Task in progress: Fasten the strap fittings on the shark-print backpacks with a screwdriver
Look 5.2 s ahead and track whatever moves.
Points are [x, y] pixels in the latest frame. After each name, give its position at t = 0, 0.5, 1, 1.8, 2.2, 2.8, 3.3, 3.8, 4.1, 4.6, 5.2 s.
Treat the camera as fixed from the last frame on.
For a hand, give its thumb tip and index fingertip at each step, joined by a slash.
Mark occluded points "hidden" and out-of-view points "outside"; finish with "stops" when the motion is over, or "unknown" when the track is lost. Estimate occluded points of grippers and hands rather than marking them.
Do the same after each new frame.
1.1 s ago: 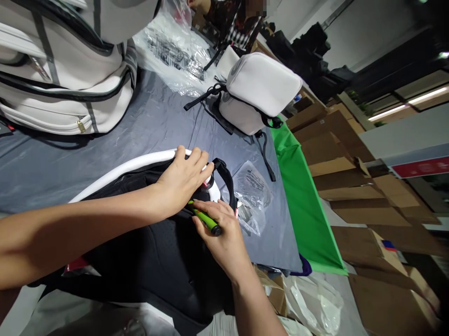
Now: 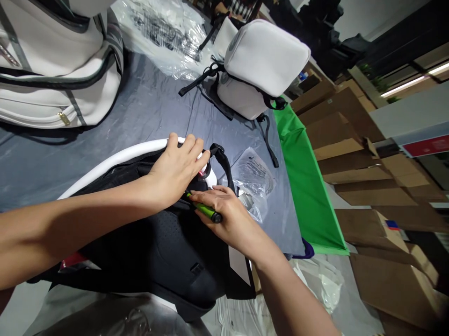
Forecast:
black and white shark-print backpack: [151, 241] [153, 244] [160, 252] [171, 267] [172, 257] [168, 247] [168, 241] stops
green and black screwdriver: [206, 209] [203, 207] [200, 209] [185, 212] [176, 199] [173, 189] [181, 189] stops
left hand: [194, 176]/[213, 154] [189, 174]/[209, 152] [182, 178]/[209, 148] [148, 171]/[192, 137] [146, 168]/[179, 128] [151, 165]/[170, 125] stops
right hand: [196, 207]/[183, 201] [194, 208]/[184, 200] [194, 210]/[185, 199] [174, 214]/[167, 200] [166, 200]/[161, 186] [167, 191]/[162, 180] [172, 190]/[163, 179] [171, 190]/[163, 177] [172, 189]/[163, 178] [169, 188]/[160, 176] [168, 187]/[159, 175]

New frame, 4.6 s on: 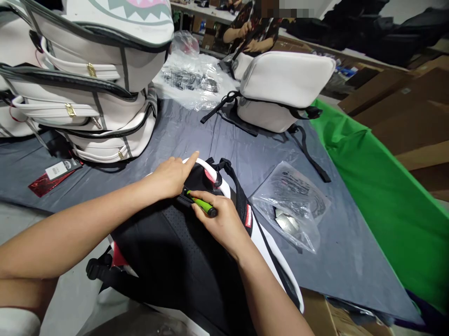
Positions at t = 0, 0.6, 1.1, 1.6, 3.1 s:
right hand: [195, 204]/[187, 194] [194, 204]/[186, 193] [194, 203]/[186, 192] [192, 203]/[187, 192] [295, 232]/[289, 230]

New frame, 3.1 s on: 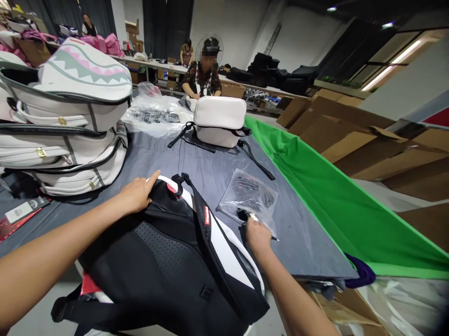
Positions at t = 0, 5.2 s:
black and white shark-print backpack: [165, 261] [233, 85]

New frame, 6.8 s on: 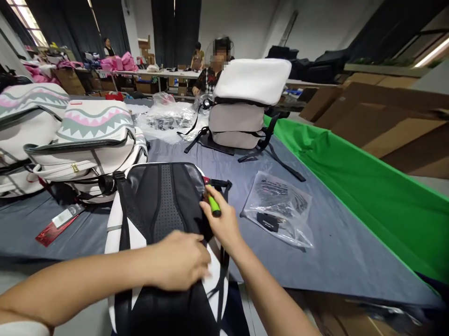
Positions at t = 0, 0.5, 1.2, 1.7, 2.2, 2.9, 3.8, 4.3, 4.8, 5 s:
black and white shark-print backpack: [167, 245] [169, 249] [168, 248] [167, 241] [168, 234] [169, 230] [190, 276] [175, 295] [200, 306] [193, 294]
green and black screwdriver: [213, 203] [210, 231] [226, 209] [220, 207] [221, 208] [217, 207] [207, 235] [198, 261] [225, 270] [222, 258]
left hand: [207, 256]/[204, 252] [208, 205]/[200, 200] [204, 216]/[199, 207] [202, 215]/[198, 210] [202, 214]/[199, 209] [201, 210]/[200, 203] [195, 238]/[191, 227] [179, 223]/[186, 199] [191, 233]/[203, 187] [189, 230]/[203, 188]
right hand: [205, 204]/[206, 189] [206, 227]/[205, 212] [217, 202]/[214, 210] [210, 203]/[209, 209] [212, 204]/[209, 210] [206, 206]/[210, 206] unknown

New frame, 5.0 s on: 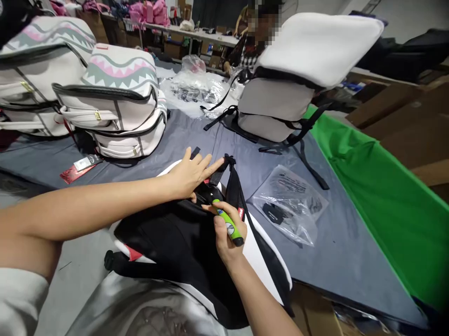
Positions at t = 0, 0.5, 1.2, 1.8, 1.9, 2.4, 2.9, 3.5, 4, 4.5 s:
black and white shark-print backpack: [193, 245] [188, 234] [187, 230] [185, 229] [185, 229] [183, 229] [182, 228] [181, 219] [175, 203] [173, 214]
green and black screwdriver: [228, 223] [222, 202] [218, 202] [216, 201] [218, 201] [216, 201] [213, 200] [212, 202] hidden hidden
left hand: [197, 197]/[223, 159] [202, 188]/[219, 157] [202, 185]/[209, 165] [203, 181]/[208, 166] [203, 181]/[207, 167] [202, 181]/[207, 167] [201, 182]/[206, 168] [200, 189]/[208, 164] [203, 188]/[207, 162] [184, 198]/[211, 158]
right hand: [215, 217]/[215, 205] [209, 199]/[206, 196] [209, 202]/[202, 196] [210, 202]/[198, 196] [209, 202]/[198, 195] [207, 201]/[200, 195] stops

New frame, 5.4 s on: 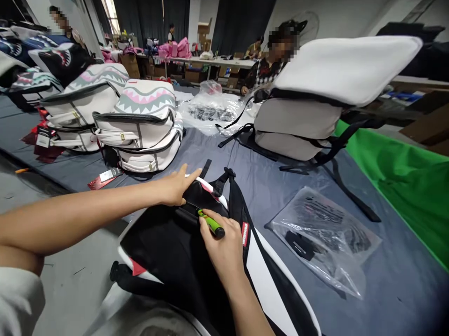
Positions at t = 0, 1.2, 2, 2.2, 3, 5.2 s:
black and white shark-print backpack: [203, 271] [204, 254] [204, 254] [204, 254] [203, 255] [195, 217]
green and black screwdriver: [211, 224] [203, 214] [199, 212] [204, 214] [200, 211] [351, 243]
small black card tag: [300, 245] [300, 245] [300, 245] [300, 245] [300, 245] [319, 235]
right hand: [204, 216]/[202, 211] [193, 208]/[188, 200] [193, 209]/[190, 198] [195, 208]/[191, 198] [192, 207]/[188, 197] [322, 225]/[320, 232]

